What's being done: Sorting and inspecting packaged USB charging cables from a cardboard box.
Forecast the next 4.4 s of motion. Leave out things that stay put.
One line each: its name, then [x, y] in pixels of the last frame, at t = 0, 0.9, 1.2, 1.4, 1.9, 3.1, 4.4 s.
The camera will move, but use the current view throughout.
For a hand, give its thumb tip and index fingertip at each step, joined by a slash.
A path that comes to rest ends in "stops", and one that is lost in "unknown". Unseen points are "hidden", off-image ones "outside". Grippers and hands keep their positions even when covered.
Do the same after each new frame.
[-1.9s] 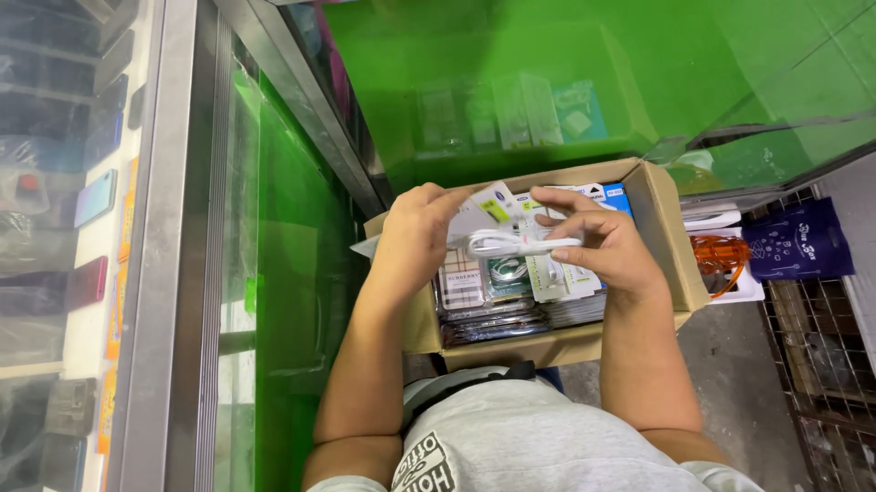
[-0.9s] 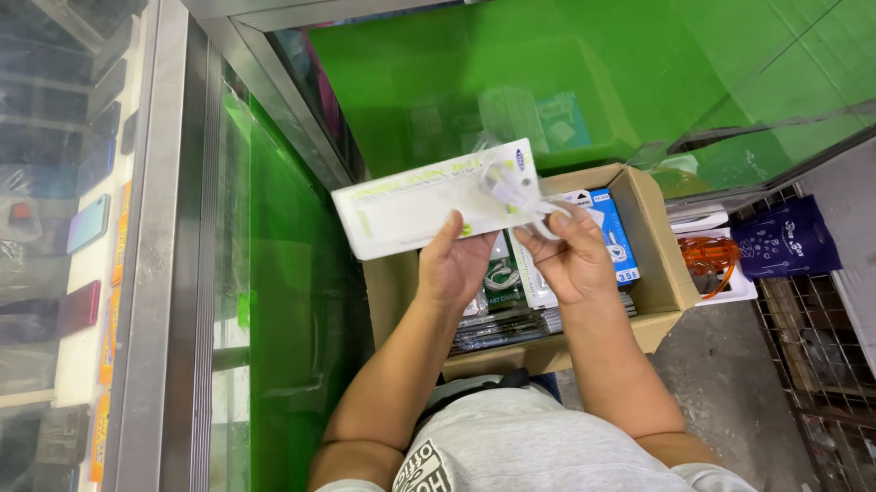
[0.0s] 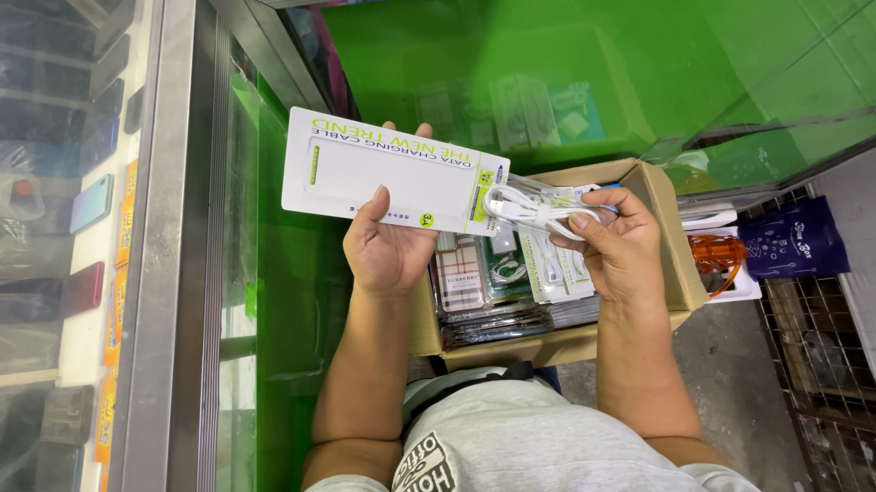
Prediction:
white charging cable backing card: [394, 174] [435, 183] [460, 188] [503, 197] [529, 183] [586, 205] [626, 230]
white cable in small clear blister: [539, 213] [517, 218] [517, 203] [550, 202] [555, 171] [592, 205] [611, 230]
left hand: [380, 191]/[387, 127] [411, 189]/[439, 139] [451, 198]/[467, 147] [416, 219]/[469, 154] [480, 195]/[477, 164] [552, 285]/[557, 246] outside
right hand: [578, 216]/[587, 198] [549, 223]/[558, 206] [551, 208]/[567, 170] [583, 201]/[595, 163] [613, 150]/[599, 156] [579, 236]/[603, 206] outside

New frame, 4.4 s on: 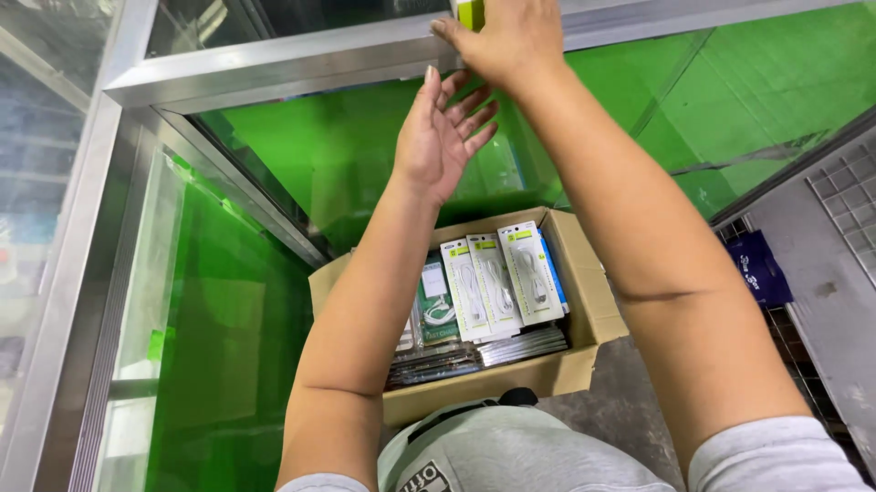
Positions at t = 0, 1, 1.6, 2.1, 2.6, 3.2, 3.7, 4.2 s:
white and lime green cable box: [469, 12] [472, 205] [468, 222] [480, 239] [500, 232] [488, 241] [479, 236] [483, 224]
clear tray with coiled white multi-plug cable: hidden [479, 220] [475, 234] [485, 233] [494, 232] [478, 240] [451, 237] [444, 220]
left hand: [428, 74]/[472, 71] [460, 219]/[424, 172] [436, 231]/[406, 212] [449, 264]/[436, 263] [420, 241]/[427, 229] [416, 245]/[423, 237] [369, 234]/[379, 235] [394, 223]/[388, 200]
right hand: [440, 30]/[472, 2] [510, 261]/[508, 234] [506, 261]/[507, 230] [516, 258]/[518, 227] [551, 218]/[559, 196] [542, 219]/[549, 204] [542, 217]/[546, 206] [545, 212]/[550, 203]

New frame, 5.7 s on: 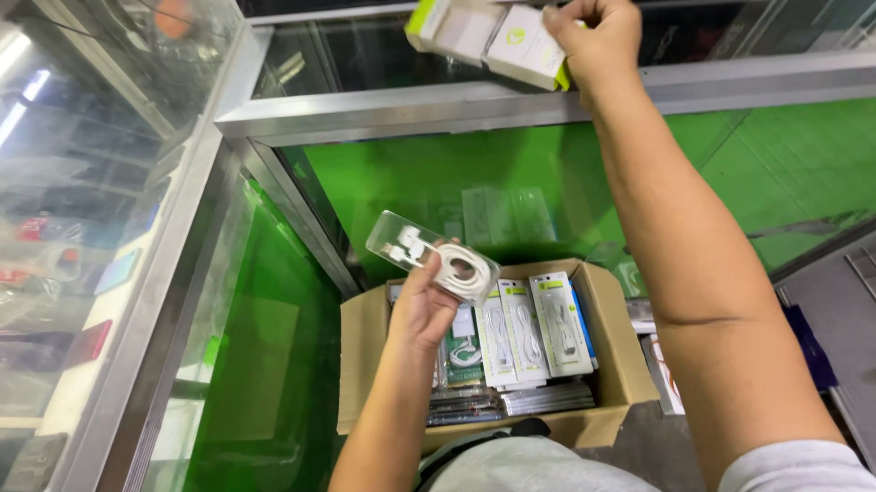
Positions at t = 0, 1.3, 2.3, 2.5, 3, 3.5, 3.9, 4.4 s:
white and lime green cable box: [490, 37] hidden hidden hidden hidden hidden [527, 54] [486, 35]
clear tray with coiled white multi-plug cable: [434, 258] [491, 247] [508, 247] [501, 252] [483, 244] [504, 269] [551, 281] [586, 273]
left hand: [430, 256]/[441, 243] [476, 266]/[500, 247] [472, 263]/[500, 246] [499, 275]/[501, 249] [498, 273]/[489, 250] [493, 273]/[493, 253] [501, 224]/[478, 188] [455, 19]/outside
right hand: [549, 14]/[562, 20] [511, 297]/[523, 260] [552, 275]/[539, 260] [559, 267]/[545, 254] [504, 301]/[511, 269] [522, 302]/[530, 271] [555, 306]/[555, 278] [590, 294]/[593, 266]

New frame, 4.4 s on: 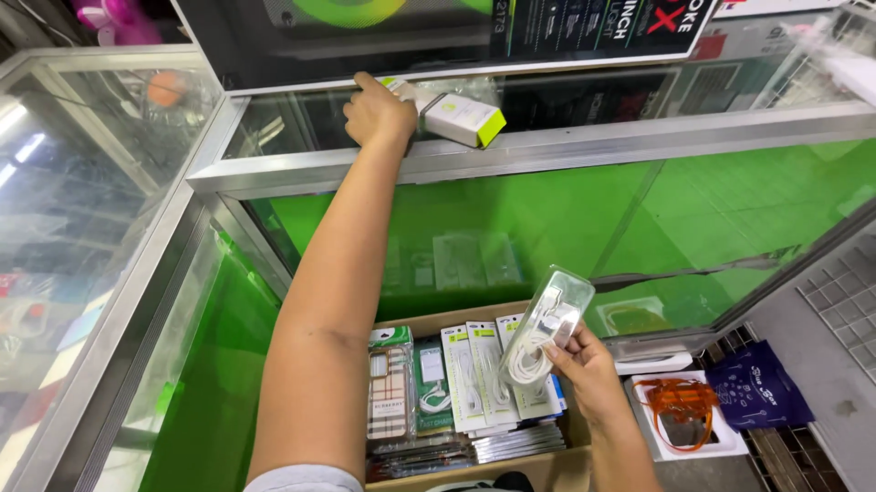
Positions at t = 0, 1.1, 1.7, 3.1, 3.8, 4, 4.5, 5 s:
white and lime green cable box: [441, 112] [439, 325] [440, 385] [430, 355] [415, 344] [422, 338] [425, 336] [419, 346]
clear tray with coiled white multi-plug cable: [546, 328] [540, 255] [505, 276] [474, 299] [459, 305] [462, 307] [471, 309] [532, 280]
left hand: [411, 100]/[363, 81] [411, 319]/[419, 303] [423, 346]/[424, 325] [417, 372]/[431, 357] [407, 342]/[402, 330] [398, 346]/[401, 338] [450, 373]/[414, 323] [447, 372]/[400, 318]
right hand: [550, 349]/[553, 321] [547, 282]/[538, 255] [502, 297]/[561, 250] [467, 331]/[465, 319] [450, 340]/[451, 331] [457, 334]/[459, 327] [469, 332]/[468, 324] [506, 321]/[505, 294]

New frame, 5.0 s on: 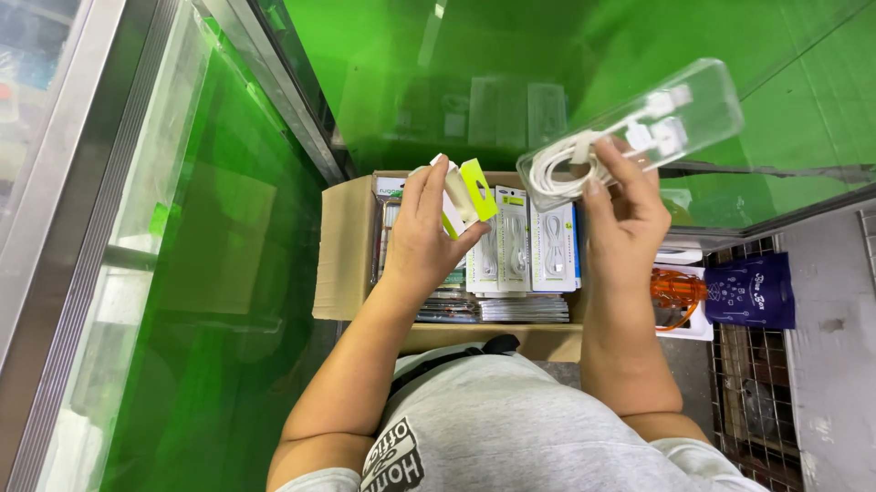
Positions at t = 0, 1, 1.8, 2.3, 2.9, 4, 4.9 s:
white and lime green cable box: [458, 198] [466, 197] [465, 205] [466, 202] [441, 204] [426, 229] [430, 242]
clear tray with coiled white multi-plug cable: [630, 137] [580, 165] [572, 167] [578, 177] [567, 183] [575, 182] [562, 164]
left hand: [486, 231]/[446, 159] [493, 225]/[447, 157] [507, 237]/[472, 167] [500, 230]/[483, 192] [497, 239]/[505, 188] [510, 267]/[477, 164] [497, 238]/[479, 179]
right hand: [577, 183]/[588, 150] [569, 205]/[583, 171] [566, 208]/[579, 172] [585, 209]/[592, 176] [566, 220]/[580, 186] [527, 228]/[541, 201] [509, 225]/[535, 180]

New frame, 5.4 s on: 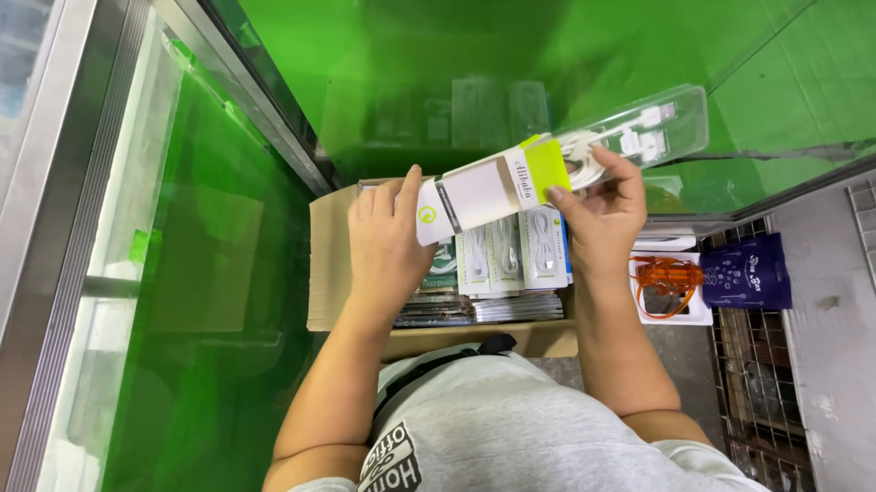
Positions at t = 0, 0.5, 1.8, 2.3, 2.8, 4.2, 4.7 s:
white and lime green cable box: [482, 194] [470, 198] [470, 208] [490, 194] [499, 192] [508, 172] [499, 217]
clear tray with coiled white multi-plug cable: [627, 139] [607, 135] [571, 162] [596, 148] [610, 150] [491, 189] [494, 243]
left hand: [433, 232]/[421, 168] [405, 228]/[412, 173] [419, 240]/[423, 181] [430, 232]/[428, 176] [441, 229]/[433, 174] [471, 226]/[431, 184] [488, 256]/[463, 198]
right hand: [550, 193]/[593, 153] [561, 190]/[578, 161] [552, 212]/[555, 183] [569, 195]/[708, 136] [590, 193]/[705, 146] [517, 206]/[582, 157] [509, 237]/[532, 190]

